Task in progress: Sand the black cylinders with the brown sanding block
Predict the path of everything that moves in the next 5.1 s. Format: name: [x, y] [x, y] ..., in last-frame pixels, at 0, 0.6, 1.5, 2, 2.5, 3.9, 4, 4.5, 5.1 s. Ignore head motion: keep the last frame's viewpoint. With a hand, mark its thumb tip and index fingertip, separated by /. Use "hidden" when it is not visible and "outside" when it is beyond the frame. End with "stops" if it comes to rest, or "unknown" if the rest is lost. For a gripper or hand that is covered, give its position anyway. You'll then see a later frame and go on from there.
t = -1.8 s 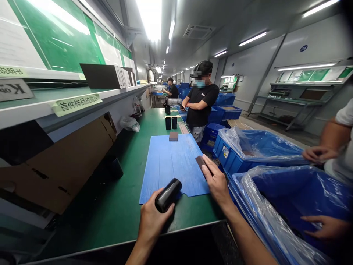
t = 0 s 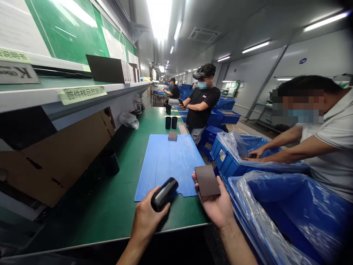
brown sanding block: [207, 180] [178, 175] [174, 174] [179, 174] [186, 172] [190, 176] [191, 176] [190, 178] [190, 174]
left hand: [167, 203]/[161, 188] [167, 202]/[161, 188] [166, 202]/[162, 189] [166, 203]/[162, 189] [167, 202]/[161, 189] [164, 204]/[157, 187] [163, 205]/[157, 187] [165, 210]/[161, 189] [166, 204]/[161, 189]
right hand: [219, 176]/[201, 172] [181, 184]/[180, 169] [175, 191]/[169, 175] [180, 185]/[176, 170] [188, 177]/[187, 165] [192, 179]/[190, 168] [187, 182]/[183, 172] [177, 186]/[176, 177] [190, 178]/[193, 166]

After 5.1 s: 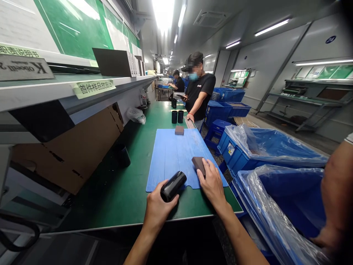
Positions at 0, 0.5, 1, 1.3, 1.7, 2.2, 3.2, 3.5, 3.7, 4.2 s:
brown sanding block: [199, 166] [174, 177] [172, 188] [174, 175] [204, 162] [178, 179] [195, 166] stops
right hand: [199, 170]/[202, 159] [176, 195]/[171, 176] [180, 192]/[175, 174] [183, 182]/[178, 167] [207, 172]/[206, 158] [182, 185]/[178, 168] [198, 171]/[197, 161] [178, 185]/[188, 168] [193, 177]/[184, 172] [198, 173]/[193, 167]

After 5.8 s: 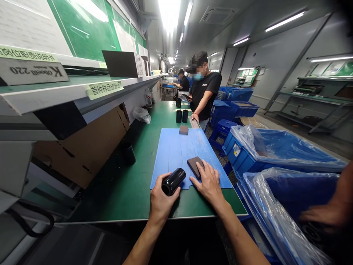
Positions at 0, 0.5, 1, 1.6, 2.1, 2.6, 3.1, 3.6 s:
glossy black cylinder: [174, 181] [175, 181] [173, 186] [176, 190] [175, 192] [175, 187] [175, 189] [168, 189]
brown sanding block: [196, 167] [201, 173] [191, 178] [185, 191] [186, 195] [213, 161] [190, 195] [173, 179]
left hand: [179, 187]/[172, 174] [183, 185]/[174, 173] [182, 188]/[176, 175] [179, 188]/[179, 179] [176, 185]/[179, 179] [183, 189]/[178, 176] [182, 190]/[178, 176] [177, 189]/[176, 178]
right hand: [194, 175]/[197, 162] [213, 173]/[200, 169] [193, 189]/[196, 168] [183, 201]/[176, 182] [180, 200]/[173, 181] [220, 167]/[221, 154] [189, 209]/[188, 187] [180, 203]/[176, 182]

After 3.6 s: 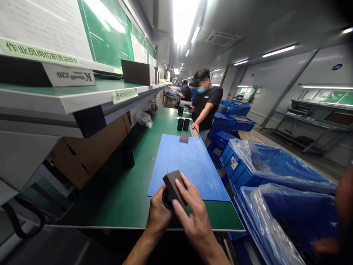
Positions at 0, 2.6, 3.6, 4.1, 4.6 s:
glossy black cylinder: [168, 197] [174, 196] [172, 195] [178, 193] [179, 194]
brown sanding block: [176, 188] [212, 189] [185, 197] [177, 201] [179, 205]
right hand: [181, 213]/[179, 191] [216, 196]/[214, 182] [186, 212]/[186, 191] [179, 212]/[171, 192] [178, 213]/[170, 192]

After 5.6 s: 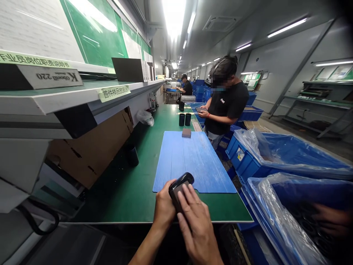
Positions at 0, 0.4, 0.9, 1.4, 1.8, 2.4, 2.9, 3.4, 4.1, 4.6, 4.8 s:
brown sanding block: [182, 193] [186, 170] [188, 167] [188, 167] [177, 187] [228, 178] [205, 180] [187, 181] [188, 183] [175, 201] [173, 201]
right hand: [186, 207]/[182, 187] [187, 191]/[180, 175] [187, 185]/[181, 170] [188, 186]/[182, 169] [184, 190]/[177, 172] [243, 179]/[227, 172] [206, 191]/[205, 172] [188, 197]/[181, 180] [190, 197]/[183, 180] [186, 199]/[178, 182] [186, 200]/[178, 183]

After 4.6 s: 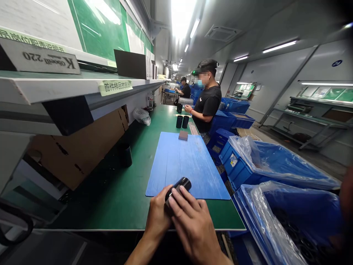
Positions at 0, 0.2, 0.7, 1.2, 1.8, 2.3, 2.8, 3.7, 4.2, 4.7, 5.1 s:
brown sanding block: [170, 207] [168, 207] [181, 190] [187, 182] [171, 200] [187, 181] [197, 178] [212, 173] [190, 181] [213, 173] [217, 176]
left hand: [176, 197]/[176, 185] [176, 197]/[176, 185] [178, 198]/[176, 185] [178, 198]/[176, 186] [176, 198]/[175, 186] [178, 198]/[175, 185] [177, 198]/[176, 186] [181, 199]/[175, 184] [178, 200]/[175, 184] [179, 199]/[171, 181] [177, 198]/[170, 181]
right hand: [182, 204]/[175, 186] [181, 206]/[174, 187] [183, 203]/[178, 184] [186, 201]/[180, 183] [181, 205]/[175, 186] [191, 193]/[186, 178] [186, 207]/[179, 189] [208, 173]/[211, 162] [173, 193]/[192, 169] [206, 171]/[215, 164] [212, 174]/[218, 167]

